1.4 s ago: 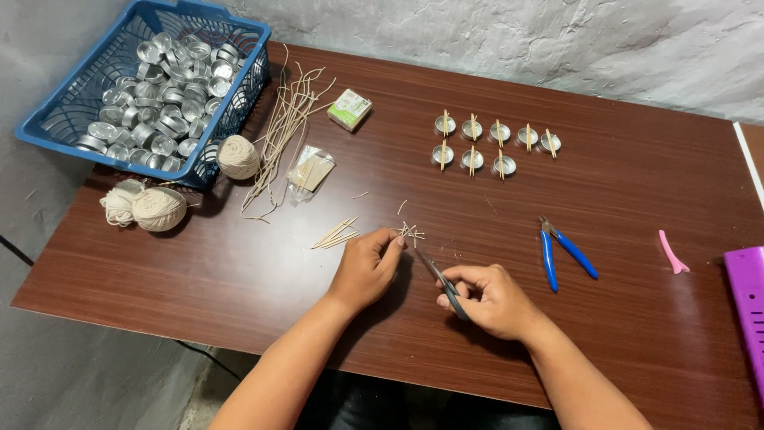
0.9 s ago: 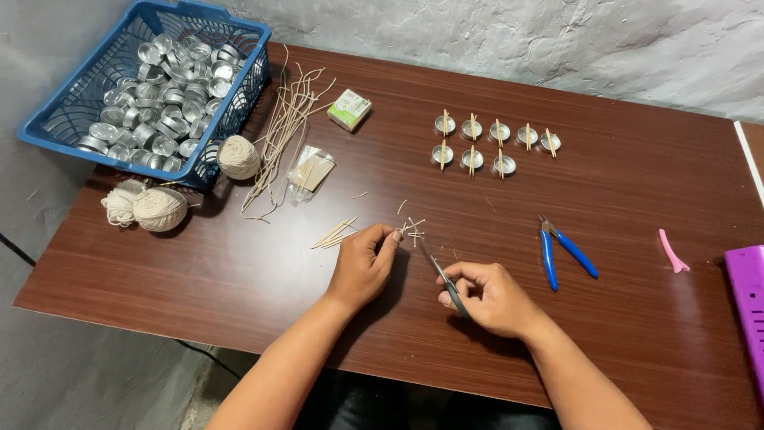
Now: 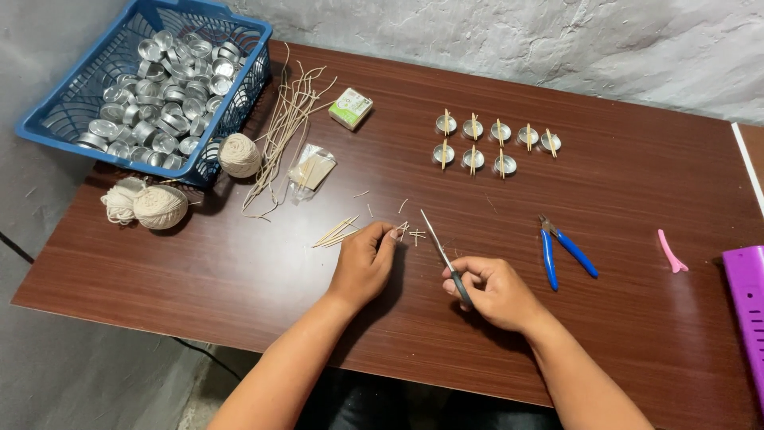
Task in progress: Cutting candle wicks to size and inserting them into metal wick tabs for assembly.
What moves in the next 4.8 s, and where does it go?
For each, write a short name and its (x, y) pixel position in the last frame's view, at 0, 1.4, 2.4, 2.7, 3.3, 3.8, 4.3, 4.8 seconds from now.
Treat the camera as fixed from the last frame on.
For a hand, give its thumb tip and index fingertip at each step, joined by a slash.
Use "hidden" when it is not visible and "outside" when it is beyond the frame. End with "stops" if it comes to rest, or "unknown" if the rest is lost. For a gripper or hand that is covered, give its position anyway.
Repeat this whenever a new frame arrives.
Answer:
black-handled scissors: (449, 265) (442, 279) (454, 263) (480, 247) (510, 234) (506, 237) (503, 237) (512, 235)
left hand: (393, 229)/(402, 236) (396, 228)/(401, 231) (395, 233)/(396, 228) (359, 215)/(360, 211) (392, 241)/(383, 212) (368, 200)/(357, 179) (405, 236)/(398, 209) (412, 212)/(401, 190)
right hand: (447, 287)/(441, 281) (442, 302)/(434, 291) (448, 285)/(446, 271) (467, 267)/(464, 252) (493, 254)/(492, 240) (488, 259)/(487, 243) (486, 261)/(486, 245) (492, 258)/(491, 241)

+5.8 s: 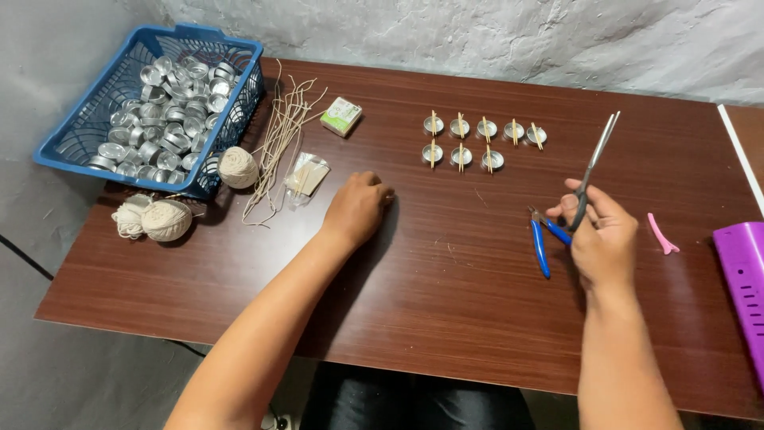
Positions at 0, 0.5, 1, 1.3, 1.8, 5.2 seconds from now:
black-handled scissors: (587, 178) (632, 270) (630, 275) (624, 275) stops
left hand: (383, 195)/(391, 194) (343, 246)/(336, 234) (333, 245)/(331, 244) (334, 246)/(329, 247) (334, 249)/(332, 244) (65, 94)/(65, 90)
right hand: (564, 195)/(566, 184) (621, 290)/(635, 284) (620, 296)/(627, 287) (623, 306)/(635, 287) (647, 299)/(657, 291) (625, 302)/(654, 282)

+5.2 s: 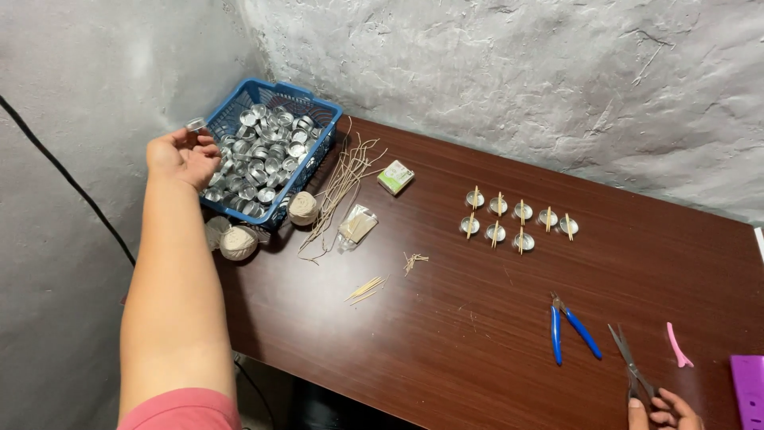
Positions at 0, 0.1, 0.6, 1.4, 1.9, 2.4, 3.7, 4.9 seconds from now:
small metal tealight cup: (197, 125) (194, 132) (402, 293) (418, 323) stops
pair of wooden toothpicks: hidden hidden hidden hidden (372, 276) (400, 324) (389, 332) (388, 328)
left hand: (190, 134)/(191, 131) (191, 139)/(189, 138) (394, 303)/(389, 297) (354, 294)/(357, 297) (367, 280)/(368, 280) (398, 328)/(402, 325) (390, 338)/(390, 333) (387, 337)/(389, 331)
right hand: (632, 403)/(664, 390) (633, 403)/(663, 390) (653, 408)/(676, 401) (650, 405)/(674, 398) (654, 407)/(678, 401) (655, 406)/(679, 400) (433, 269)/(414, 259) (424, 260)/(423, 255)

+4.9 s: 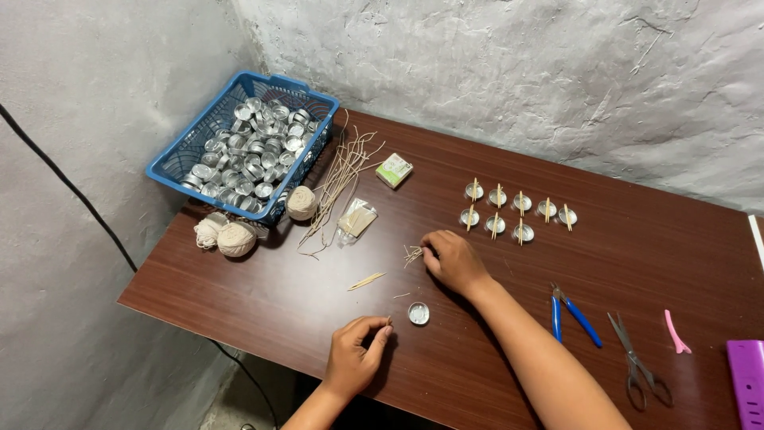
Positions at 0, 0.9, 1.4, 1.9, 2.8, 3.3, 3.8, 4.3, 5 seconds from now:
pair of wooden toothpicks: (389, 320) (435, 350) (439, 354) (441, 353) (450, 355) stops
short wick piece: (421, 248) (443, 342) (441, 349) (441, 351) (455, 353) stops
left hand: (388, 329)/(390, 323) (437, 361)/(439, 362) (442, 366)/(444, 369) (442, 363)/(444, 367) (451, 364)/(451, 368) (455, 361)/(455, 369) (459, 365)/(462, 356) (454, 357)/(456, 361) (456, 358)/(457, 365)
right hand: (424, 251)/(423, 247) (450, 337)/(452, 322) (445, 343)/(449, 335) (442, 350)/(445, 341) (456, 350)/(447, 348) (460, 347)/(455, 352) (465, 346)/(460, 346) (462, 343)/(459, 346) (461, 346)/(454, 345)

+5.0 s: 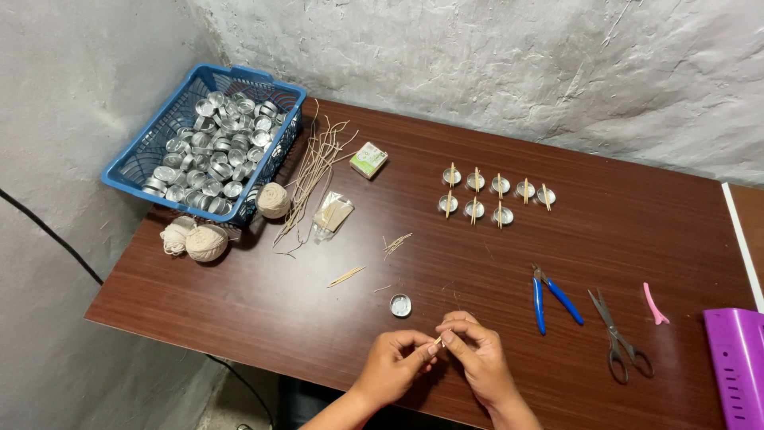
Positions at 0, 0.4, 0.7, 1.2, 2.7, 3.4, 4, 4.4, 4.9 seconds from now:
thin wire piece: (489, 250) (489, 250) (489, 250) (489, 250) (489, 250) (489, 242) (491, 326) (516, 370) (499, 412)
right hand: (443, 334)/(436, 334) (443, 335)/(433, 334) (451, 334)/(440, 329) (446, 337)/(442, 346) (400, 420)/(403, 429) (491, 250)/(490, 239) (502, 338)/(493, 324) (524, 390)/(515, 367) outside/(499, 411)

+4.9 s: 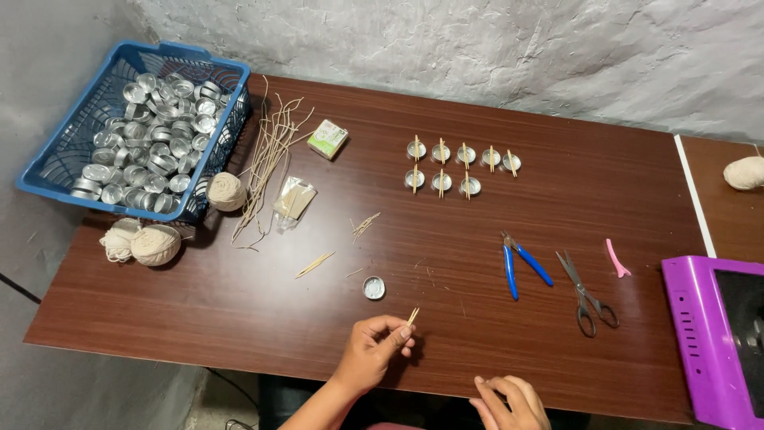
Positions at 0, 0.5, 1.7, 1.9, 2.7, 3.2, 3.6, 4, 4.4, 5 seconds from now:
pair of wooden toothpicks: (412, 318) (418, 326) (426, 335) (427, 335) (427, 335) (426, 331) (427, 330) (429, 333) (426, 335) (435, 351)
short wick piece: hidden hidden (429, 339) (430, 339) (427, 338) (428, 334) (428, 334) (431, 334) (431, 338) (438, 354)
left hand: (410, 330)/(414, 334) (415, 337)/(418, 340) (420, 341)/(422, 330) (420, 341)/(425, 331) (420, 342)/(426, 323) (420, 339)/(429, 327) (418, 336)/(427, 327) (415, 338)/(428, 329) (418, 339)/(430, 333) (411, 355)/(432, 351)
right hand: (472, 399)/(476, 379) (475, 392)/(470, 399) (427, 334)/(422, 332) (426, 334)/(424, 332) (428, 329)/(432, 322) (428, 333)/(432, 321) (433, 339)/(439, 316) (443, 341)/(435, 333) (438, 335)/(433, 329) (433, 340)/(426, 331)

